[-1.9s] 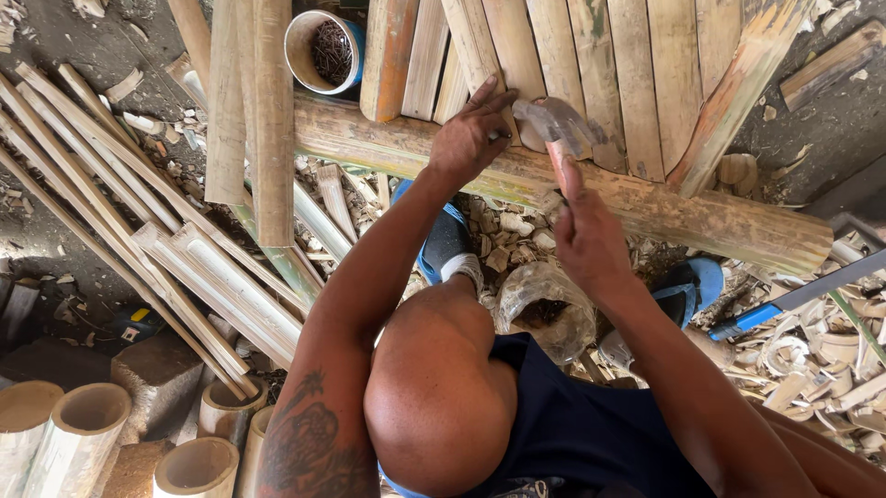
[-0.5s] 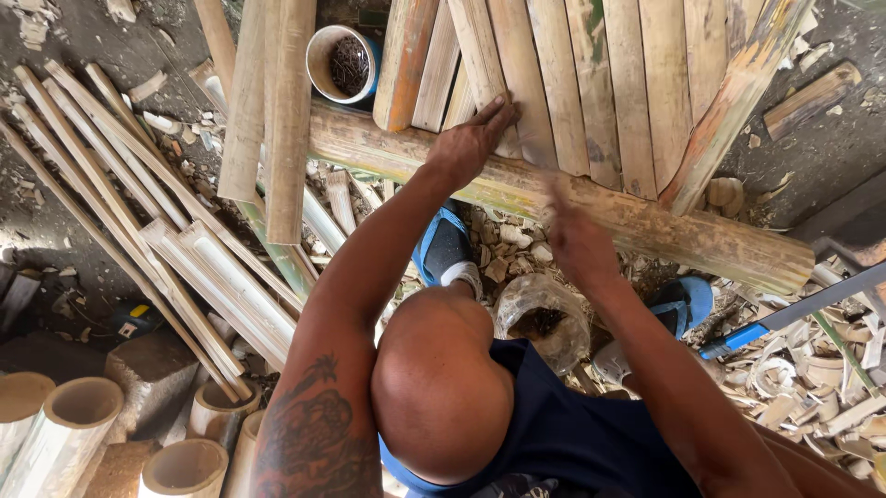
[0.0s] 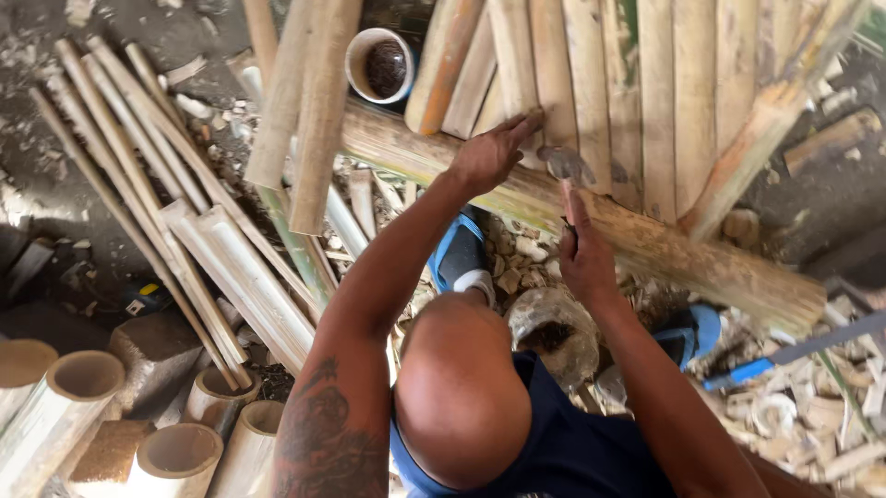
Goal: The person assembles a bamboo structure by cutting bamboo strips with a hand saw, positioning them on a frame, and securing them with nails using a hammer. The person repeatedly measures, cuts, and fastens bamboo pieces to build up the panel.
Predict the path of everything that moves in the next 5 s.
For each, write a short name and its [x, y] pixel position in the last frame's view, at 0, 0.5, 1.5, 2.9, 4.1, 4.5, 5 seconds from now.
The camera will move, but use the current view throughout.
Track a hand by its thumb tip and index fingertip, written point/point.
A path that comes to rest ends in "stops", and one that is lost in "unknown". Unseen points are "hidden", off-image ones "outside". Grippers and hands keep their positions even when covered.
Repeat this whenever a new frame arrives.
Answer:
claw hammer: [569, 201] [495, 119] [518, 53] [538, 7] [610, 37] [612, 100] [612, 100]
left hand: [513, 153]/[539, 113] [368, 82]/[370, 81] outside [502, 2]/outside outside [430, 126]/[419, 102] [223, 317]/[225, 312]
right hand: [566, 235]/[577, 194] [491, 149]/[497, 111] [529, 98]/[525, 37] [523, 35]/outside [603, 71]/[616, 22] [469, 162]/[456, 139] [348, 264]/[331, 253]

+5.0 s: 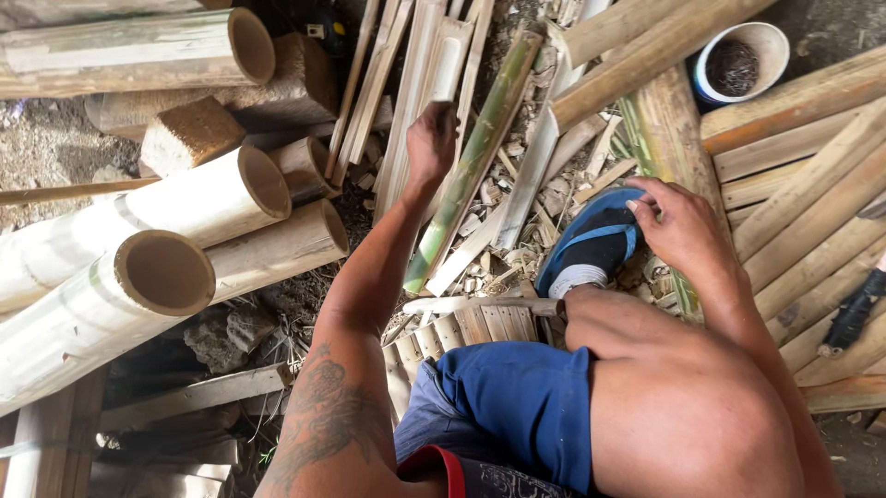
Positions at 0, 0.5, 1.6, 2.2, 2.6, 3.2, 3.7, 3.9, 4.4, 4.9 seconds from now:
split bamboo strip with a green side: [473, 159] [488, 139] [474, 141] [712, 186] [798, 239] [830, 277] outside outside outside outside
left hand: [450, 112]/[452, 108] [463, 176]/[468, 137] [463, 164]/[464, 146] [666, 187]/[699, 192] [845, 278]/[877, 280] outside outside outside outside outside
right hand: [633, 205]/[629, 181] [592, 201]/[587, 176] [639, 237]/[639, 213] [805, 320]/[869, 289] [760, 347]/[802, 335] [871, 386]/outside outside outside outside outside

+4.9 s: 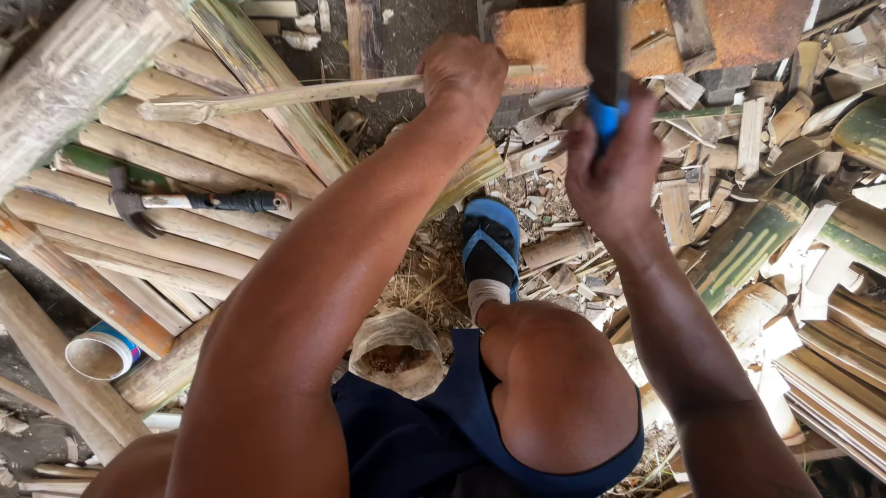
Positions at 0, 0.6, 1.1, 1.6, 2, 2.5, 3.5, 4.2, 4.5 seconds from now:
blue-handled machete: [605, 58] [604, 66] [526, 72] [485, 11] [236, 229] [200, 263] [216, 253] [264, 268] [255, 275]
split bamboo strip with a green side: [343, 89] [326, 93] [327, 95] [202, 172] [200, 281] [198, 294] [223, 291] stops
left hand: [453, 96]/[447, 81] [460, 96]/[451, 83] [453, 101]/[452, 96] [105, 134]/[122, 139] [150, 276]/[148, 271] [169, 302]/[148, 266] [187, 288]/[170, 256] [180, 286]/[163, 260] [177, 285]/[165, 259]
right hand: [588, 128]/[606, 110] [567, 111]/[583, 101] [536, 130]/[558, 109] [539, 86]/[541, 61] [294, 272]/[298, 250] [274, 316]/[283, 304] [279, 313]/[289, 305] [312, 262]/[308, 244] [304, 269]/[304, 250]

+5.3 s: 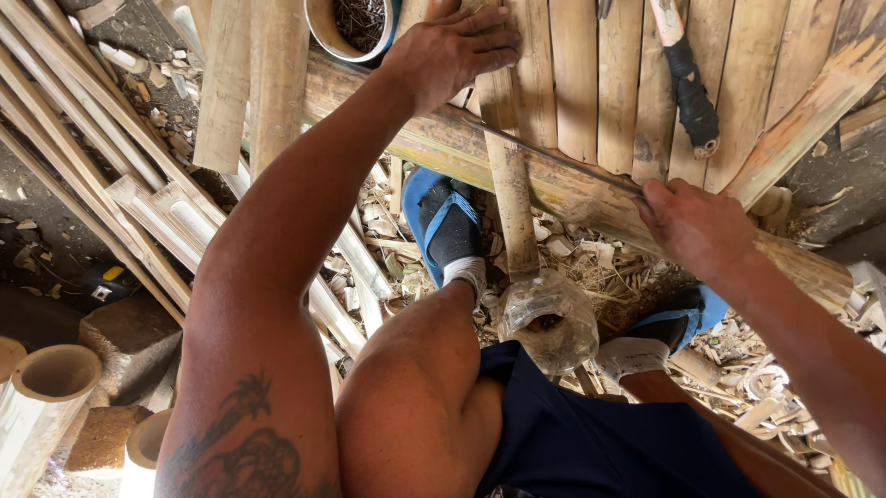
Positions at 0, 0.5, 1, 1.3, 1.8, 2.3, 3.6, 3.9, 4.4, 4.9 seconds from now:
blue-handled machete: [568, 162] outside outside outside outside outside outside outside outside outside
split bamboo strip with a green side: [503, 131] [574, 133] outside outside outside outside [883, 278] [881, 279] [879, 288] [844, 268]
left hand: [468, 64]/[518, 51] [534, 85]/[580, 57] [847, 303]/outside [832, 299]/[844, 265] [817, 298]/[813, 269] [801, 298]/[809, 270] [838, 274]/[835, 259] [833, 272]/[841, 253] [833, 281]/[838, 268] [824, 274]/[861, 254]
right hand: [639, 212]/[656, 204] outside outside outside outside [885, 354]/outside outside outside [874, 329]/outside [818, 311]/[843, 317]

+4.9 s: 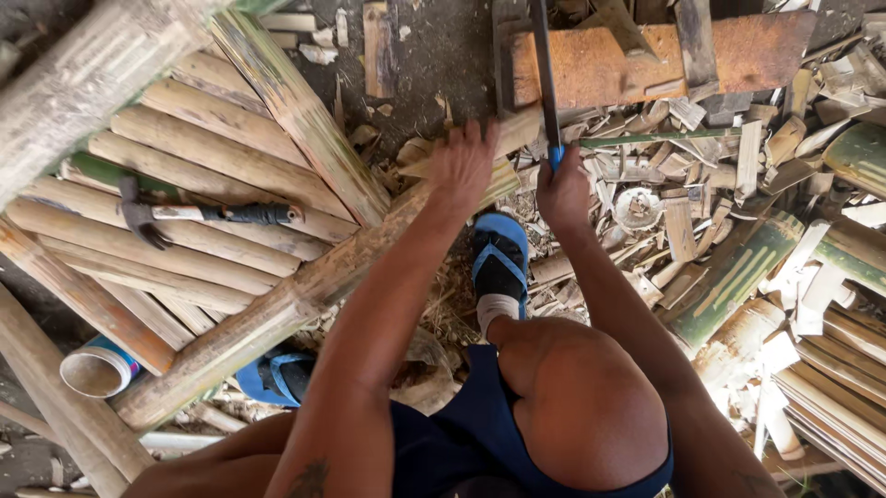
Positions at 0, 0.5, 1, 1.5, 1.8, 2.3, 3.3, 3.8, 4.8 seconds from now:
claw hammer: [208, 213] [208, 213] [208, 213] [208, 213] [208, 213] [208, 213] [213, 279] [205, 281] [182, 330]
blue-handled machete: [545, 80] [361, 279] stops
split bamboo strip with a green side: [478, 145] [238, 195] [139, 302] [159, 295] [161, 295] [161, 289] [148, 291] [148, 291] [154, 270]
left hand: [486, 154]/[489, 117] [256, 215]/[275, 175] [165, 310]/[169, 286] [158, 299]/[157, 271] [158, 297]/[153, 271] [165, 300]/[155, 269] [128, 325]/[121, 320] [120, 328]/[119, 328] [208, 289]/[212, 294]
right hand: [545, 158]/[565, 142] [546, 147]/[550, 150] [225, 295]/[220, 279] [209, 309]/[206, 301] [209, 305]/[206, 301] [204, 278]/[193, 273] [225, 286]/[217, 283] [219, 290]/[210, 286] [218, 333]/[166, 318]

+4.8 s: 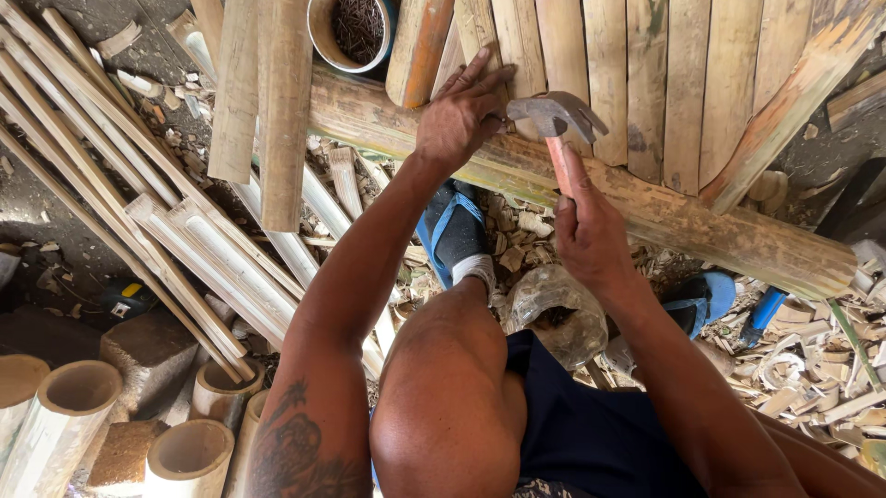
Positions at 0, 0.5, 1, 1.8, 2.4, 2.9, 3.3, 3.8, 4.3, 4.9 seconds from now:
claw hammer: [563, 169] [559, 158] [599, 167] [542, 173] [499, 122] [499, 114] [504, 111] [507, 112] [522, 39] [541, 9]
left hand: [493, 116]/[493, 124] [498, 117]/[494, 123] [484, 117]/[509, 80] [478, 96]/[503, 63] [355, 33]/[364, 33] [346, 46]/[345, 31] [353, 39]/[333, 36] outside outside [477, 12]/outside
right hand: [562, 199]/[571, 145] [554, 190]/[566, 132] [577, 189]/[601, 138] [544, 197]/[546, 159] [499, 129]/[509, 76] [501, 134]/[520, 83] [503, 131]/[527, 79] [505, 125]/[531, 80] [513, 82]/[541, 25] [527, 55]/outside

